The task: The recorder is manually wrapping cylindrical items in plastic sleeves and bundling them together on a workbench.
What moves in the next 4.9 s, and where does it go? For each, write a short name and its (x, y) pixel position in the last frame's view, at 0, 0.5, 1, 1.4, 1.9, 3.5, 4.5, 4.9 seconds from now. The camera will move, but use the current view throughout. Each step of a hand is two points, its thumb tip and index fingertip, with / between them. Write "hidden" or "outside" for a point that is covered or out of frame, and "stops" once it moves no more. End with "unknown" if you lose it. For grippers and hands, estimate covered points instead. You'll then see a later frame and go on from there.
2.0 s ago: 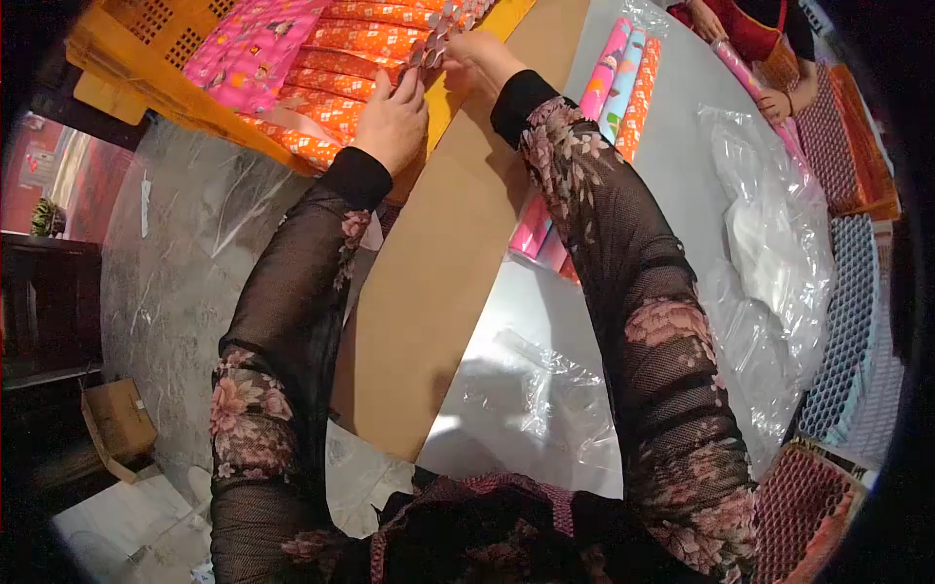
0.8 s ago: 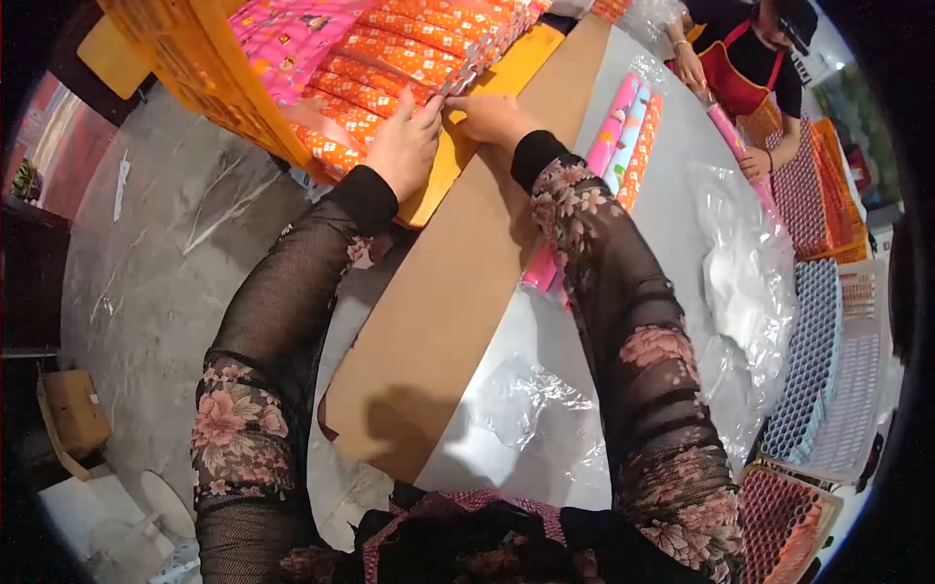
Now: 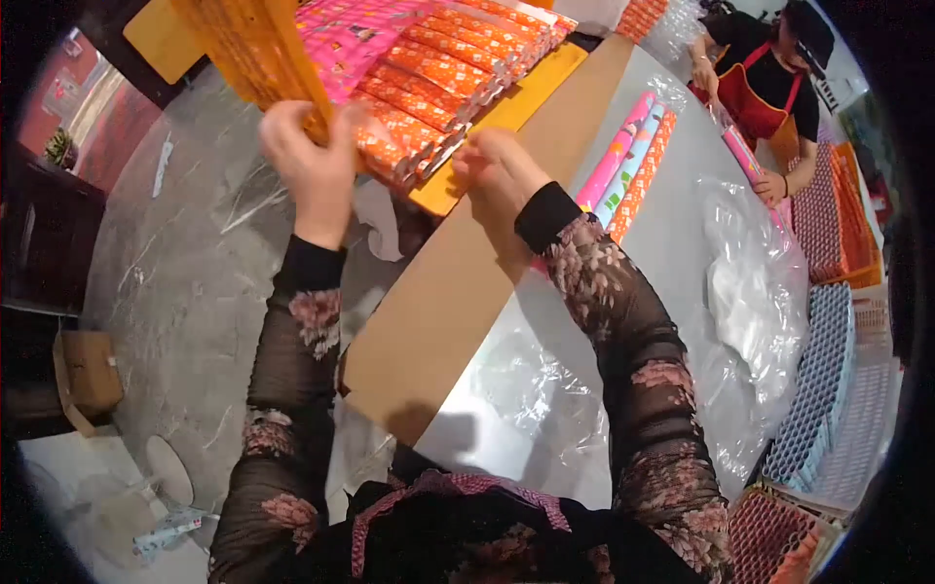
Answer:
orange plastic crate of paper rolls: (343, 51) (355, 38) (365, 22) (356, 10) (349, 18) outside (341, 10) (284, 47)
bagged pack of three rolls: (621, 182) (621, 182) (621, 182) (621, 182) (621, 182) (621, 182) (653, 183) (650, 158)
left hand: (371, 111)/(342, 106) (360, 92)/(312, 83) (300, 115)/(293, 114) (338, 86)/(326, 71) (323, 87)/(318, 92) (331, 102)/(317, 80) (329, 150)/(290, 120) (348, 257)/(324, 231)
right hand: (469, 137)/(468, 136) (387, 191)/(385, 187) (324, 202)/(320, 208) (388, 165)/(377, 159) (397, 171)/(386, 160) (387, 263)/(373, 257) (541, 208)/(543, 206) (543, 130)/(539, 133)

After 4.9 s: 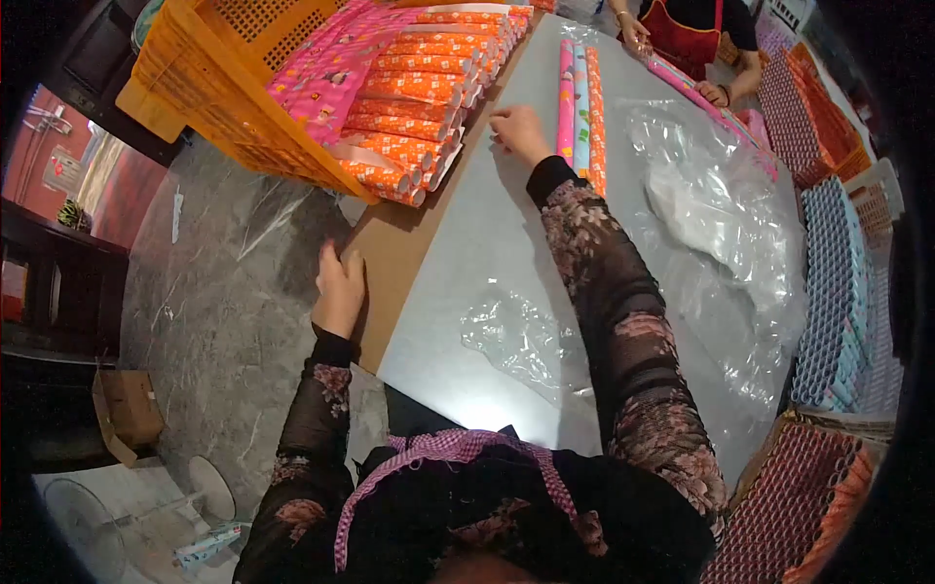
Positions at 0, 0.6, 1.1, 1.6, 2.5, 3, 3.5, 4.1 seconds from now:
pink patterned paper roll: hidden hidden (488, 116) (477, 118) (479, 114) (495, 116) (498, 118) (559, 143)
clear plastic sleeve: (533, 347) (533, 347) (533, 347) (533, 347) (533, 347) (533, 347) (533, 347) (566, 367)
left hand: (357, 252)/(333, 237) (356, 256)/(340, 242) (357, 252)/(341, 239) (353, 255)/(339, 241) (359, 258)/(346, 242) (363, 258)/(349, 243) (362, 257)/(348, 242) (535, 382)/(550, 342)
right hand: (493, 117)/(492, 121) (466, 113)/(466, 116) (505, 118)/(504, 125) (510, 97)/(511, 107) (498, 122)/(497, 106) (537, 129)/(537, 118) (534, 139)/(539, 121) (659, 200)/(670, 191)

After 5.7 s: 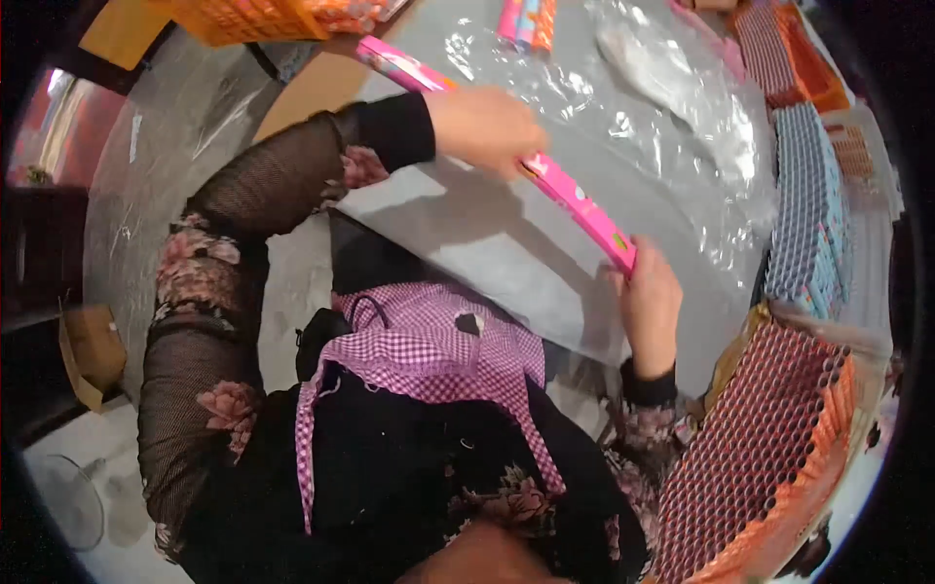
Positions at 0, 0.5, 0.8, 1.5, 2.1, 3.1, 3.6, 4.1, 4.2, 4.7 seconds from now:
pink patterned paper roll: (519, 153) (502, 140) (492, 138) (518, 158) (513, 163) (545, 178) (583, 183) (584, 189) (584, 187) (567, 187)
left hand: (508, 167)/(508, 143) (498, 128)/(495, 124) (504, 154)/(501, 145) (496, 136)/(487, 128) (468, 126)/(461, 120) (454, 153)/(443, 132) (462, 156)/(458, 127) (436, 142)/(455, 117) (422, 138)/(441, 114) (417, 133)/(434, 114)
right hand: (607, 264)/(634, 244) (590, 263)/(599, 253) (581, 243)/(596, 232) (585, 269)/(586, 259) (596, 260)/(594, 250) (624, 237)/(633, 221) (617, 217)/(630, 191) (620, 222)/(634, 203) (621, 222)/(636, 201) (733, 230)/(740, 218)

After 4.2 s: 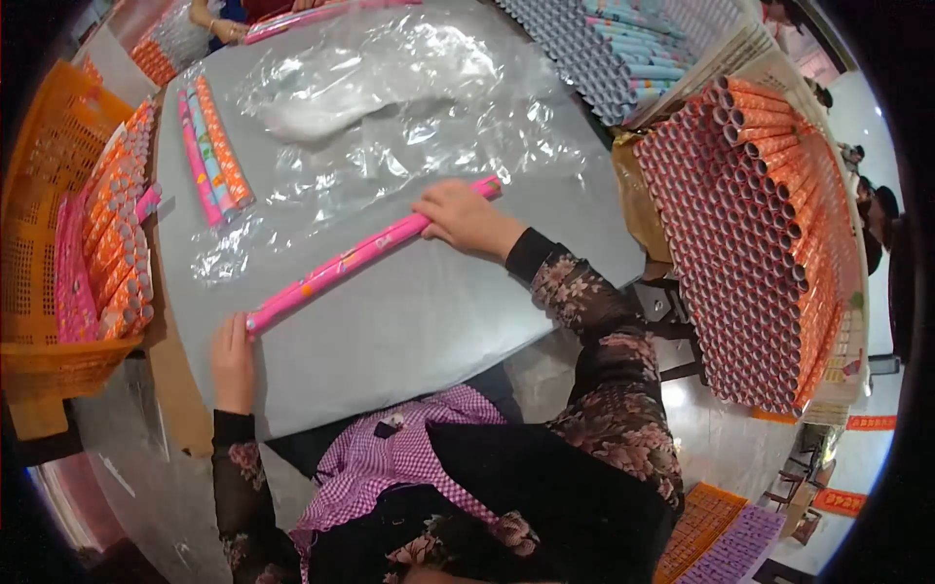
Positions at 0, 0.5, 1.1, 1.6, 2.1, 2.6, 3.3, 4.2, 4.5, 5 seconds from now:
pink patterned paper roll: (373, 248) (373, 251) (382, 269) (389, 290) (394, 296) (390, 293) (385, 296) (353, 257) (370, 250) (371, 252)
light blue patterned paper roll: hidden hidden hidden hidden hidden (627, 27) (617, 35) (440, 269) (378, 295) (373, 294)
left hand: (250, 340)/(241, 315) (245, 340)/(240, 317) (247, 354)/(244, 329) (249, 361)/(240, 339) (249, 365)/(239, 344) (243, 363)/(236, 342) (237, 372)/(233, 348) (260, 326)/(252, 305) (287, 306)/(281, 283) (290, 300)/(293, 276)
right hand: (426, 236)/(418, 209) (517, 125)/(513, 109) (603, 24)/(604, 14) (592, 16)/(593, 5) (607, 24)/(604, 8) (621, 46)/(599, 21) (616, 52)/(604, 38) (375, 332)/(347, 319) (310, 362)/(290, 344) (315, 345)/(287, 336)

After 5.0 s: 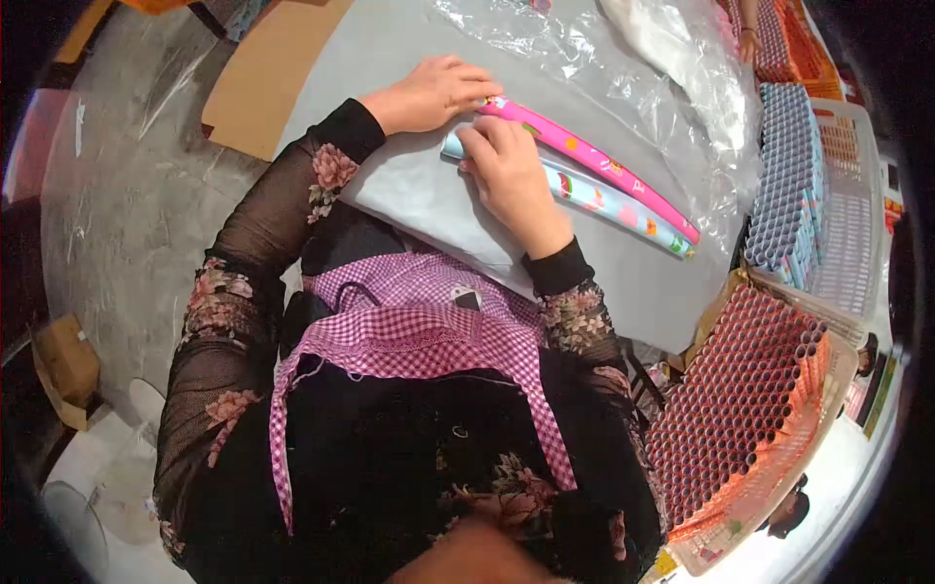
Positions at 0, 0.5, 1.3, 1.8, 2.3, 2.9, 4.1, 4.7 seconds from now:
pink patterned paper roll: (587, 155) (592, 155) (594, 173) (589, 178) (584, 175) (586, 172) (569, 158) (517, 136)
light blue patterned paper roll: (580, 190) (585, 180) (580, 194) (574, 200) (568, 196) (570, 193) (554, 181) (516, 162)
left hand: (475, 106)/(499, 93) (467, 128)/(493, 101) (436, 143)/(474, 103) (435, 140)/(471, 103) (439, 152)/(479, 115) (449, 158)/(481, 119) (475, 156)/(502, 117) (479, 160)/(503, 120)
right hand: (468, 164)/(462, 133) (479, 148)/(482, 123) (606, 229)/(627, 207) (617, 246)/(631, 224) (618, 240)/(637, 216) (565, 218)/(592, 152) (534, 64)/(531, 37) outside

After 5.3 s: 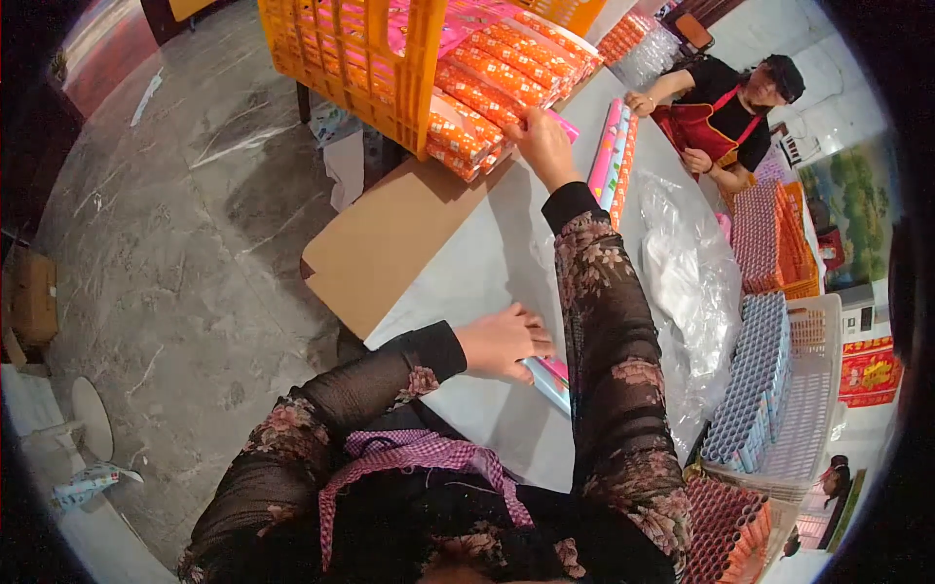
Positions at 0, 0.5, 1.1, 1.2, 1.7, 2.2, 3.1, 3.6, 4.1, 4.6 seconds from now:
pink patterned paper roll: (558, 369) (563, 374) (554, 369) (551, 368) (555, 371) (574, 382) (594, 398) (598, 403) (596, 400) (601, 408)
light blue patterned paper roll: (552, 388) (558, 396) (547, 387) (545, 386) (549, 388) (566, 400) (582, 413) stops
orange patterned paper roll: (482, 92) (498, 89) (489, 90) (485, 92) (485, 88) (495, 102) (507, 110) (570, 161) (599, 343) (544, 424)
left hand: (526, 381)/(552, 352) (528, 385)/(553, 356) (525, 383)/(547, 356) (523, 382)/(546, 354) (524, 383)/(549, 354) (522, 379)/(545, 357) (521, 379)/(547, 357) (519, 379)/(548, 352) (508, 369)/(533, 345) (508, 363)/(539, 337)
right hand: (507, 128)/(526, 126) (531, 104)/(536, 109) (520, 116)/(530, 116) (514, 115)/(526, 116) (517, 117)/(532, 120) (545, 138)/(544, 123) (571, 170)/(574, 148) (638, 250)/(641, 221) (641, 460)/(653, 439) (611, 500)/(617, 481)

